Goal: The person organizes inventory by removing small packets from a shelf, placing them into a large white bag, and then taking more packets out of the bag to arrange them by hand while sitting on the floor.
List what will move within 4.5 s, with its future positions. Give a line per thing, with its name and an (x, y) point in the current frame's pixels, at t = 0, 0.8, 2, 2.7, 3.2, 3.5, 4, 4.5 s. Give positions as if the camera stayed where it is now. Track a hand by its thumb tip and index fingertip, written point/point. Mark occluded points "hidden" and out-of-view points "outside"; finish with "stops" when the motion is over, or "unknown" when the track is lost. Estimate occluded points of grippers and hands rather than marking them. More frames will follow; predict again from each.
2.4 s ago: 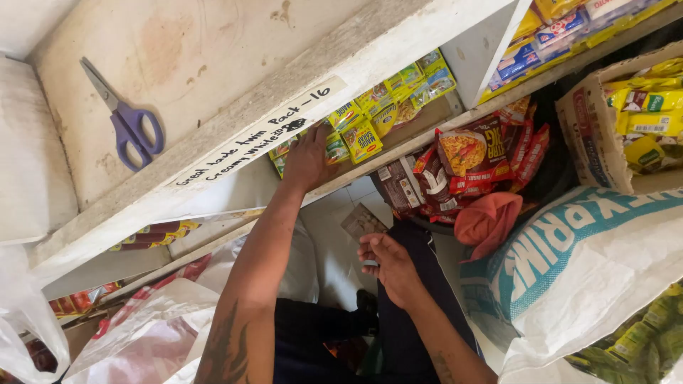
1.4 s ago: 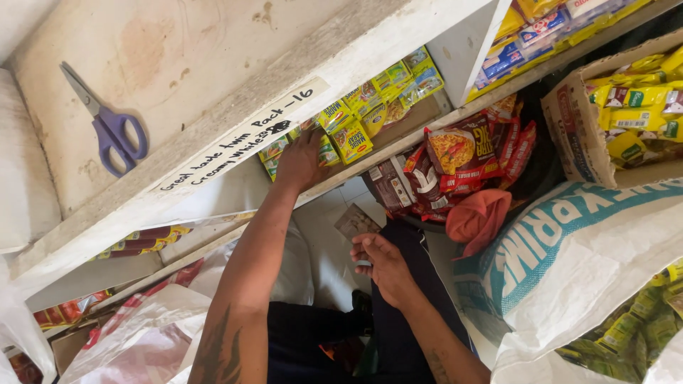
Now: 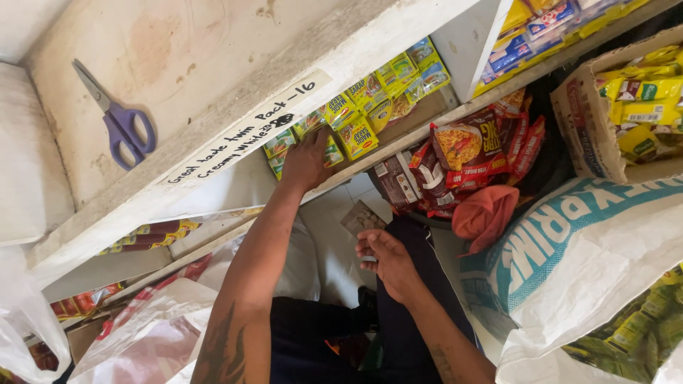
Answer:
green and yellow sachet stack: (331, 153) (327, 158) (317, 161) (317, 161) (323, 163) stops
left hand: (333, 170)/(326, 129) (327, 172)/(332, 141) (303, 182)/(301, 181) (298, 170)/(298, 166) (338, 157)/(341, 146) (340, 174)/(339, 149) (319, 176)/(325, 149) (323, 174)/(325, 145)

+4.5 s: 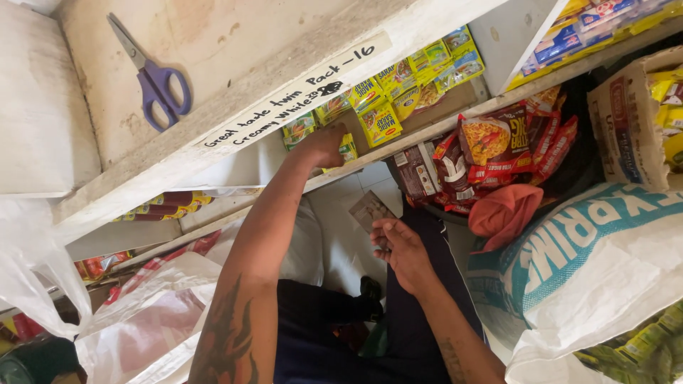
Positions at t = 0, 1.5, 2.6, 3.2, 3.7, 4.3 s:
green and yellow sachet stack: (343, 148) (347, 125) (342, 115) stops
left hand: (340, 160)/(344, 131) (337, 138)/(342, 108) (345, 140)/(337, 102) (354, 253)/(340, 231) (362, 281)/(360, 265) (362, 282)/(359, 269)
right hand: (388, 225)/(377, 227) (392, 224)/(380, 226) (395, 225)/(382, 226) (384, 231)/(375, 230) outside/(670, 309) outside

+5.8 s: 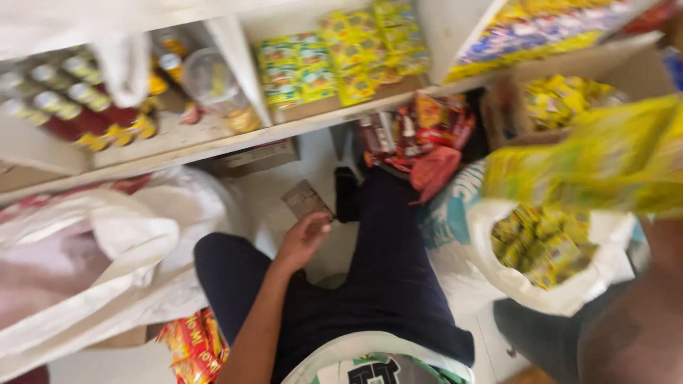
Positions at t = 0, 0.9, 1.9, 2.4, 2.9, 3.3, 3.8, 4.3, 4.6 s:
yellow Magic Sarap sachet strip: (598, 160) (324, 232) (396, 238) (446, 216) (436, 162) (364, 205) (344, 223) (340, 228) (337, 235)
left hand: (327, 229)/(326, 216) (283, 239)/(276, 215) (338, 251)/(310, 229) (356, 236)/(325, 186) (346, 215)/(349, 206) (268, 204)/(289, 185) (224, 222)/(265, 187) (232, 213)/(257, 188) (241, 210)/(267, 184)
right hand: (648, 196)/(665, 129) (362, 226)/(343, 205) (407, 262)/(414, 189) unknown

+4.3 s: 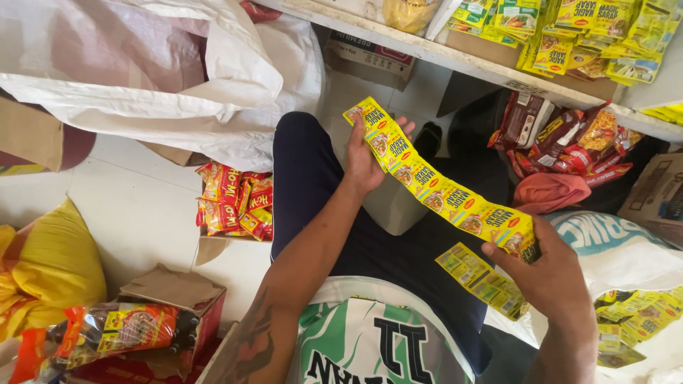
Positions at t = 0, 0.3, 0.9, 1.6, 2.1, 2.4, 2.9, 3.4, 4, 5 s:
yellow Magic Sarap sachet strip: (454, 203) (447, 207) (443, 190) (428, 175) (411, 178) (410, 177) (429, 178) (426, 183) (433, 198) (429, 187)
left hand: (353, 116)/(387, 108) (364, 119)/(398, 110) (427, 165)/(460, 180) (423, 156)/(446, 159) (389, 131)/(411, 124) (375, 121)/(396, 113) (412, 146)/(439, 142) (422, 157)/(441, 154) (423, 173)/(448, 186) (425, 173)/(438, 179)
right hand: (487, 248)/(511, 220) (484, 236)/(505, 205) (479, 166)/(505, 157) (413, 205)/(460, 167) (419, 227)/(454, 179) (427, 246)/(457, 197) (435, 212)/(474, 174) (447, 200)/(459, 178) (451, 195)/(467, 175) (435, 190)/(437, 181)

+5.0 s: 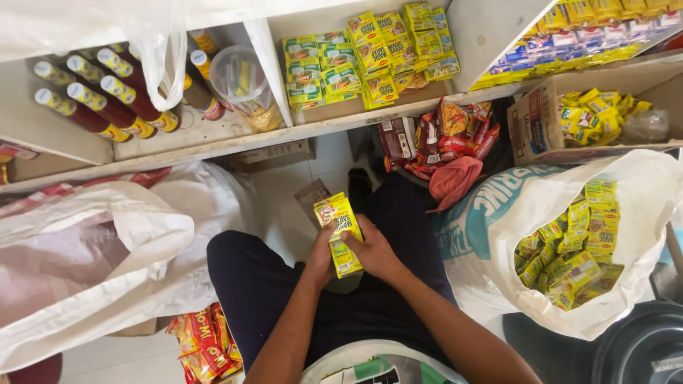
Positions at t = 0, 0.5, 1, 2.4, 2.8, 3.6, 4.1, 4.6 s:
yellow Magic Sarap sachet strip: (340, 233) (325, 234) (332, 229) (379, 126) (337, 71) hidden hidden hidden
left hand: (331, 223)/(347, 220) (320, 218)/(315, 206) (335, 222)/(321, 192) (347, 140)/(337, 128) (317, 64)/(307, 54) (331, 78)/(324, 68) (346, 67)/(337, 57) (341, 65)/(332, 56)
right hand: (342, 234)/(342, 224) (336, 261)/(337, 227) (331, 265)/(342, 218) (356, 192)/(353, 185) (356, 196)/(346, 198) (346, 189)/(339, 195) (341, 193)/(336, 198) (342, 195)/(337, 200)

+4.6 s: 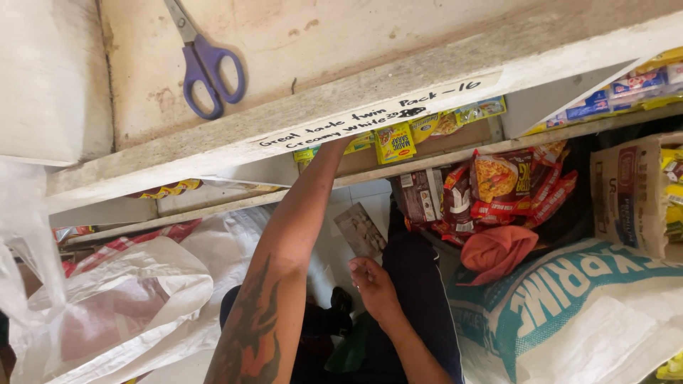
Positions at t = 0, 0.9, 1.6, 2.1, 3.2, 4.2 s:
left hand: (368, 94)/(362, 79) (348, 322)/(346, 300) (358, 317)/(358, 300) (357, 320)/(357, 300) (357, 315)/(357, 299) (361, 309)/(360, 291)
right hand: (351, 266)/(348, 267) (393, 382)/(395, 363) (676, 338)/outside outside outside unknown

